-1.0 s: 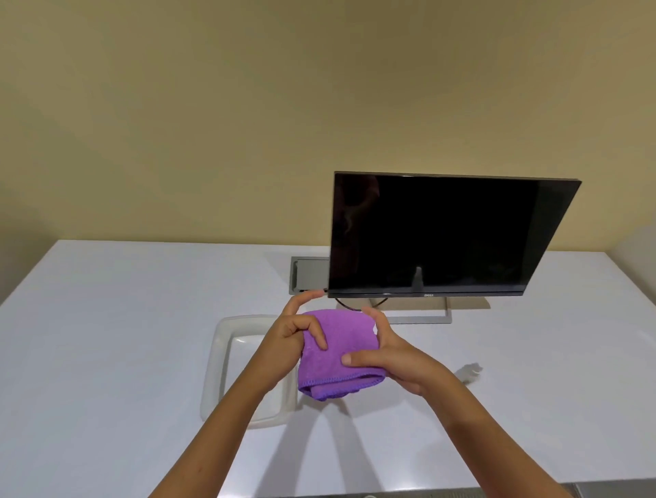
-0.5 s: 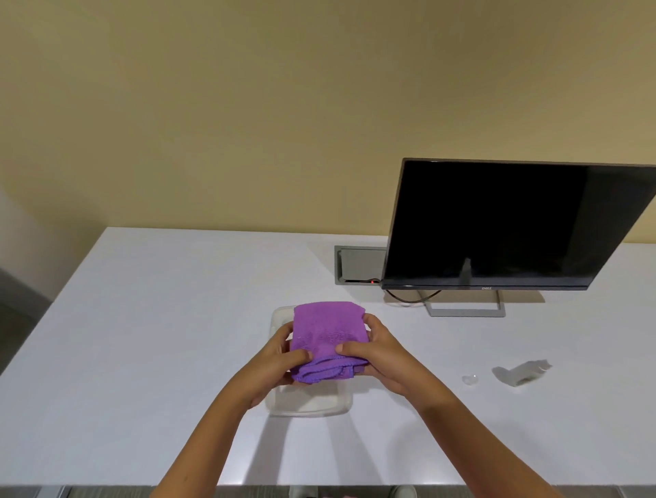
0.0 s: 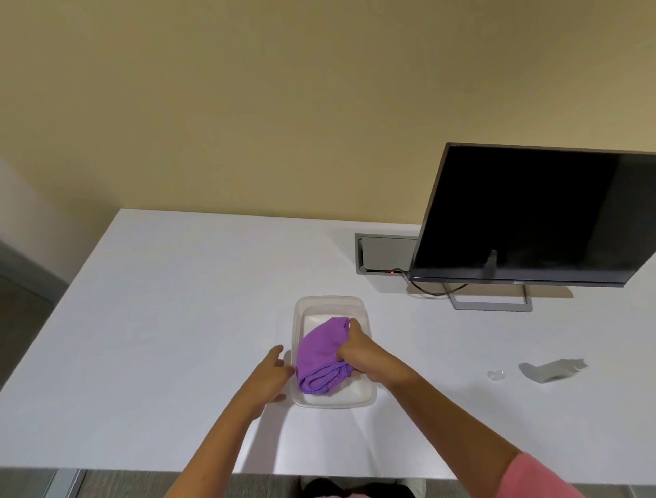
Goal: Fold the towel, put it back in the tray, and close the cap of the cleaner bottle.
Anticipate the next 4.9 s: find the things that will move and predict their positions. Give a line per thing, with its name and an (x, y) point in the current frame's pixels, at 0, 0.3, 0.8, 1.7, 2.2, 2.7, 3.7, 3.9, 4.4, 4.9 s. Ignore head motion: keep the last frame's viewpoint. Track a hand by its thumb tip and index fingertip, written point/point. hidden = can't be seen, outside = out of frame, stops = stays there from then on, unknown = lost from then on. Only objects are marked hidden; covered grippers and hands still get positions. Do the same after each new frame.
purple towel: (324, 356) (319, 368) (321, 371) (326, 371) (331, 371) stops
white spray bottle with green label: (558, 371) (558, 371) (558, 371) (558, 371) (558, 371) (564, 365) (581, 351) (577, 348) (564, 354) (527, 364)
small clear bottle cap: (496, 375) (496, 375) (496, 375) (496, 375) (496, 375) (512, 362) (554, 327) (554, 320) (547, 325) (518, 320)
left hand: (293, 366)/(283, 347) (288, 377)/(298, 354) (287, 377)/(300, 352) (309, 355)/(287, 324) (451, 364)/(461, 344) (496, 379)/(509, 365) (553, 329)/(547, 321) (551, 320)/(552, 312) (539, 324)/(543, 321) (525, 330)/(505, 309)
right hand: (339, 355)/(345, 321) (336, 369)/(344, 341) (329, 369)/(327, 350) (337, 360)/(342, 332) (520, 337)/(517, 326) (564, 378)/(565, 348) (577, 351)/(570, 331) (575, 351)/(566, 327) (556, 356)/(552, 324) (513, 360)/(509, 308)

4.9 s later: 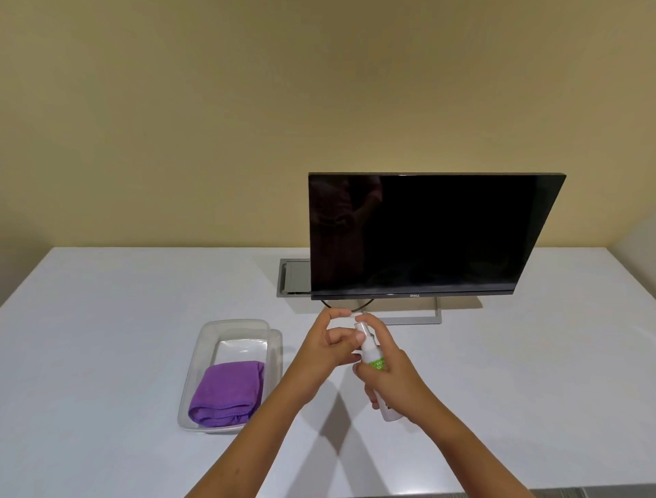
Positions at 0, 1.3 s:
white spray bottle with green label: (377, 368) (211, 337)
small clear bottle cap: (361, 325) (210, 325)
left hand: (362, 334)/(354, 317) (212, 332)/(213, 328)
right hand: (359, 364)/(354, 315) (253, 359)/(265, 328)

